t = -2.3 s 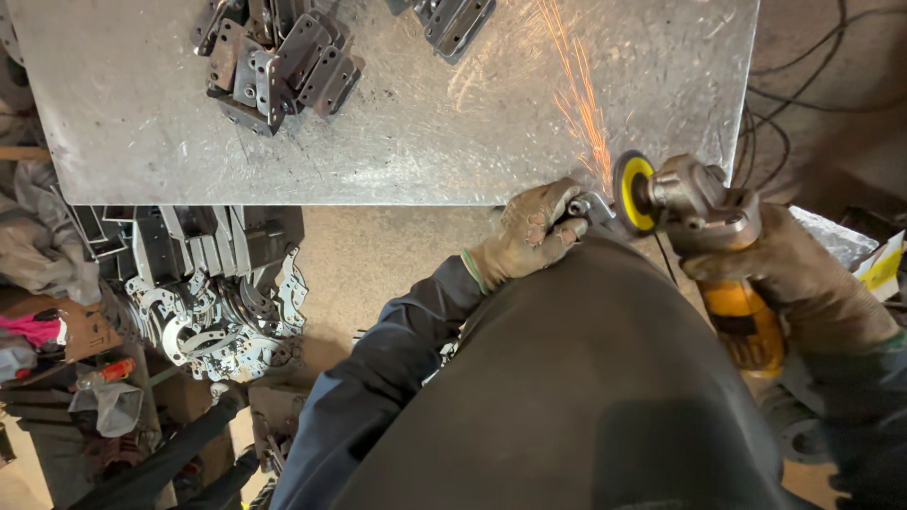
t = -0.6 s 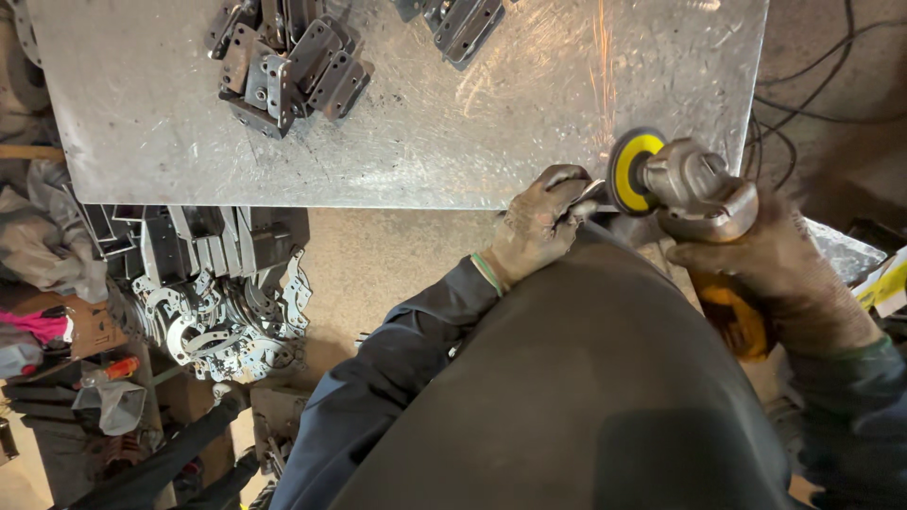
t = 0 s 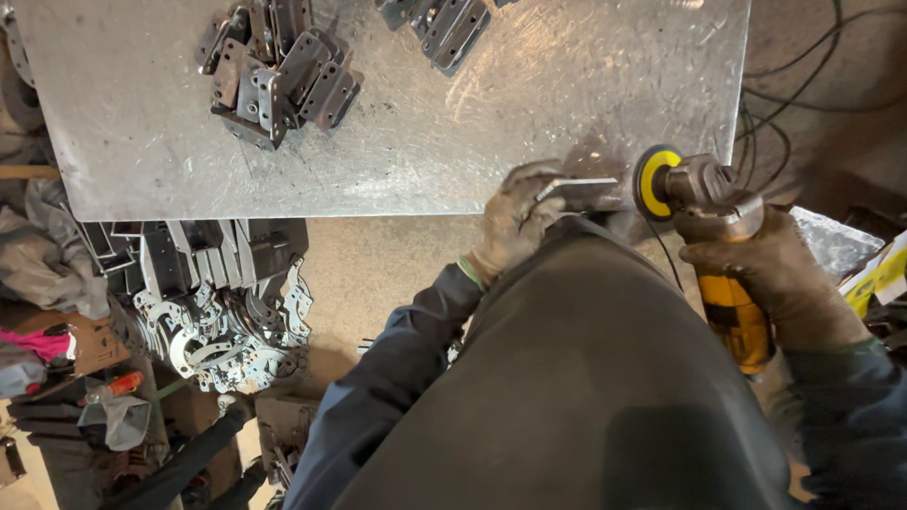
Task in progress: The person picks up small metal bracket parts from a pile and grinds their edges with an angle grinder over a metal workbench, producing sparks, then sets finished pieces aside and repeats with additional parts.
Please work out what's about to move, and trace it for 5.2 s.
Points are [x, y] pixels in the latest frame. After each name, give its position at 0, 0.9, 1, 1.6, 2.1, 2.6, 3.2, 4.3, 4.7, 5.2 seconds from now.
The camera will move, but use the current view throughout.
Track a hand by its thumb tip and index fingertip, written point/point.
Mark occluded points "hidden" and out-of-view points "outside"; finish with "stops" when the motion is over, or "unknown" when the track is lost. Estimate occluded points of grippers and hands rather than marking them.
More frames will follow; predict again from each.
yellow angle grinder: [720, 234] [713, 222] [700, 223] [716, 221] [719, 219] [716, 233] [723, 238] [702, 215] [684, 215] [719, 228]
metal angle bracket with two nuts: [578, 191] [571, 180] [580, 184] [581, 186] [589, 205] [589, 207] [565, 218] [573, 220] [572, 223] [574, 214]
left hand: [555, 204]/[561, 180] [563, 198]/[566, 181] [576, 204]/[577, 187] [563, 202]/[564, 187] [559, 211]/[572, 192] [557, 211]/[572, 195] [537, 195]/[549, 193] [552, 197]/[564, 191] [553, 198]/[565, 204] [550, 211]/[561, 198]
right hand: [691, 254]/[694, 201] [670, 255]/[691, 197] [663, 257]/[687, 193] [683, 256]/[684, 203] [686, 250]/[682, 190] [690, 272]/[687, 221] [695, 265]/[693, 218] [658, 251]/[673, 198] [649, 254]/[662, 199] [678, 266]/[685, 217]

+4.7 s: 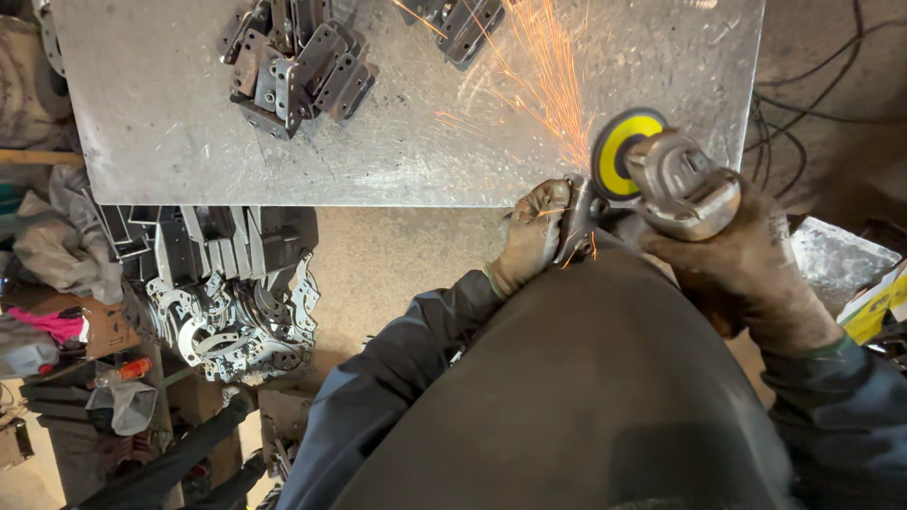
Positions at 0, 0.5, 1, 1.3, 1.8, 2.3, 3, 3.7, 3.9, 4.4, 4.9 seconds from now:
yellow angle grinder: [690, 207] [725, 222] [717, 231] [726, 228] [747, 222] [724, 210] [716, 216] [724, 222] [726, 216] [679, 206] [615, 190]
metal angle bracket with two nuts: [578, 217] [580, 207] [593, 217] [569, 194] [537, 157] [560, 168] [586, 192] [596, 200] [575, 191] [530, 203] [533, 201]
left hand: [560, 191]/[572, 198] [556, 204]/[568, 191] [562, 217]/[574, 200] [556, 201]/[560, 186] [523, 158]/[512, 151] [546, 170]/[546, 168] [582, 204]/[586, 181] [575, 218]/[581, 189] [545, 203]/[544, 185] [518, 217]/[512, 203] [519, 214]/[511, 208]
right hand: [653, 245]/[668, 191] [683, 259]/[691, 212] [691, 264]/[679, 212] [695, 260]/[692, 208] [709, 254]/[719, 205] [689, 243]/[697, 203] [681, 254]/[682, 197] [694, 255]/[696, 212] [694, 245]/[698, 201] [652, 242]/[655, 190] [600, 233]/[629, 170]

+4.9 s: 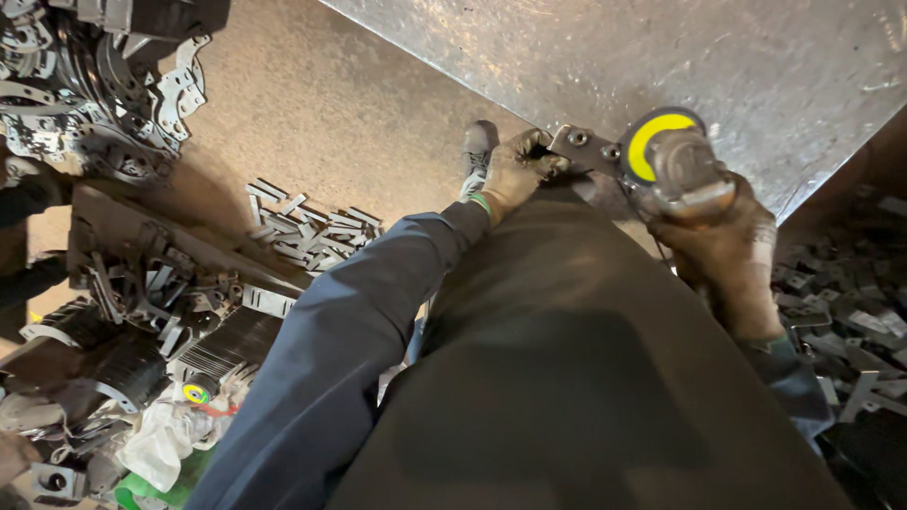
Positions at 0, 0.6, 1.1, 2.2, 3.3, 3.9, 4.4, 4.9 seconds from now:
yellow angle grinder: [690, 188] [688, 174] [683, 163] [630, 151] [736, 205] [774, 224] [773, 241] [782, 233]
metal angle bracket with two nuts: [590, 149] [592, 147] [593, 147] [564, 146] [621, 169] [672, 175] [672, 185] [641, 175]
left hand: [565, 155]/[561, 143] [564, 155]/[562, 147] [569, 156]/[563, 146] [561, 148]/[564, 136] [618, 140]/[626, 128] [626, 208]/[672, 170] [640, 219]/[668, 205] [634, 150]/[657, 132]
right hand: [650, 224]/[712, 174] [646, 210]/[721, 149] [642, 204]/[714, 139] [613, 195]/[658, 122] [682, 236]/[768, 179] [727, 257]/[742, 203] [738, 273]/[744, 222] [735, 255]/[767, 208]

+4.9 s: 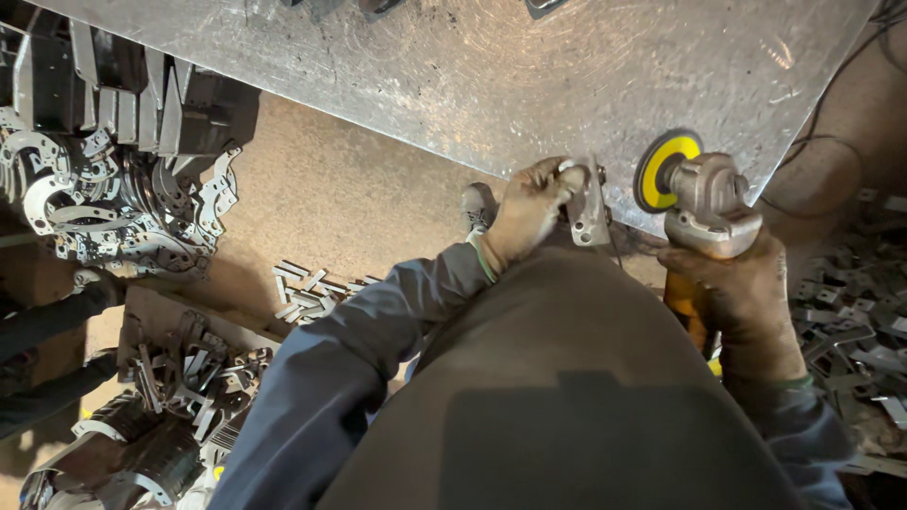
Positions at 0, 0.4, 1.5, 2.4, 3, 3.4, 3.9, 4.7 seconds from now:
yellow angle grinder: [706, 229] [677, 225] [684, 232] [699, 242] [714, 240] [716, 236] [701, 238] [688, 238]
metal angle bracket with two nuts: [587, 201] [591, 218] [583, 216] [595, 183] [644, 224] [644, 234] [625, 197] [589, 202]
left hand: [575, 181]/[591, 163] [575, 186]/[584, 193] [558, 192]/[579, 184] [567, 185]/[584, 169] [598, 254]/[634, 237] [600, 269]/[628, 256] [604, 220]/[619, 196] [559, 165]/[566, 165]
right hand: [669, 255]/[690, 211] [634, 253]/[691, 200] [640, 262]/[686, 213] [656, 275]/[696, 227] [679, 273]/[688, 224] [685, 275]/[696, 223] [661, 272]/[676, 222] [649, 270]/[714, 212]

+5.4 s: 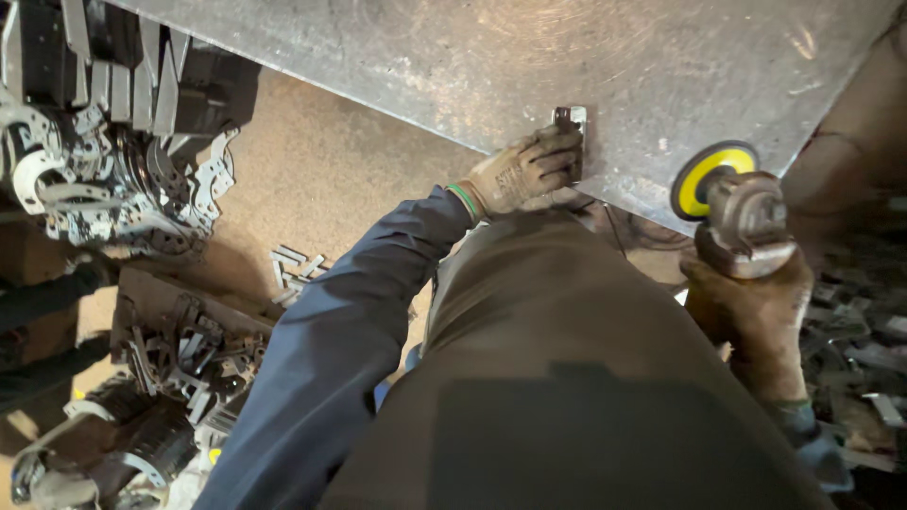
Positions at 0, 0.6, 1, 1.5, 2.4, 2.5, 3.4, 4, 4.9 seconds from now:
yellow angle grinder: [741, 238] [732, 208] [726, 131] [722, 150] [723, 222] [694, 201] [617, 162] [608, 142] [605, 150]
metal angle bracket with two nuts: [570, 140] [546, 134] [542, 131] [542, 131] [548, 131] [565, 120] [537, 139] [536, 131] [540, 144]
left hand: [547, 189]/[577, 168] [560, 200]/[576, 173] [671, 264]/[697, 224] [644, 281]/[681, 236] [555, 137]/[565, 101] [561, 143]/[559, 118] [545, 172]/[550, 140] [537, 160]/[545, 131] [541, 169]/[551, 142]
right hand: [688, 260]/[725, 228] [679, 235]/[709, 200] [676, 157]/[693, 137] [643, 177]/[676, 153] [661, 235]/[711, 206] [635, 219]/[679, 188] [577, 197]/[644, 151] [573, 182]/[643, 126] [568, 193]/[643, 132]

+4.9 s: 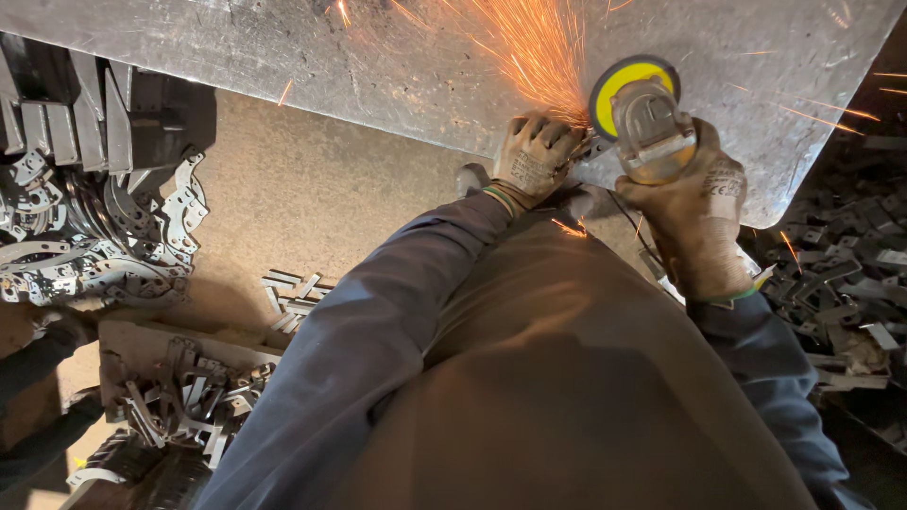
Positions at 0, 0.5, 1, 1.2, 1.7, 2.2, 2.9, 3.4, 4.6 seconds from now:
yellow angle grinder: [652, 142] [642, 152] [625, 132] [647, 114] [652, 110] [764, 160] [868, 145] [856, 129] outside
metal angle bracket with two nuts: [590, 144] [586, 155] [577, 143] [588, 126] [588, 122] [614, 103] [645, 82] [658, 71] [750, 65]
left hand: [570, 163]/[578, 135] [569, 164]/[574, 139] [561, 151]/[568, 127] [559, 154]/[565, 124] [563, 144]/[564, 121] [575, 115]/[560, 121] [586, 85]/[556, 68] [602, 113]/[626, 61] [734, 56]/[727, 49]
right hand: [620, 189]/[689, 119] [611, 188]/[670, 128] [599, 168]/[654, 108] [614, 153]/[674, 95] [619, 151]/[678, 96] [708, 190]/[753, 149] [800, 180]/[830, 145] [801, 168]/[826, 142] [885, 148]/outside

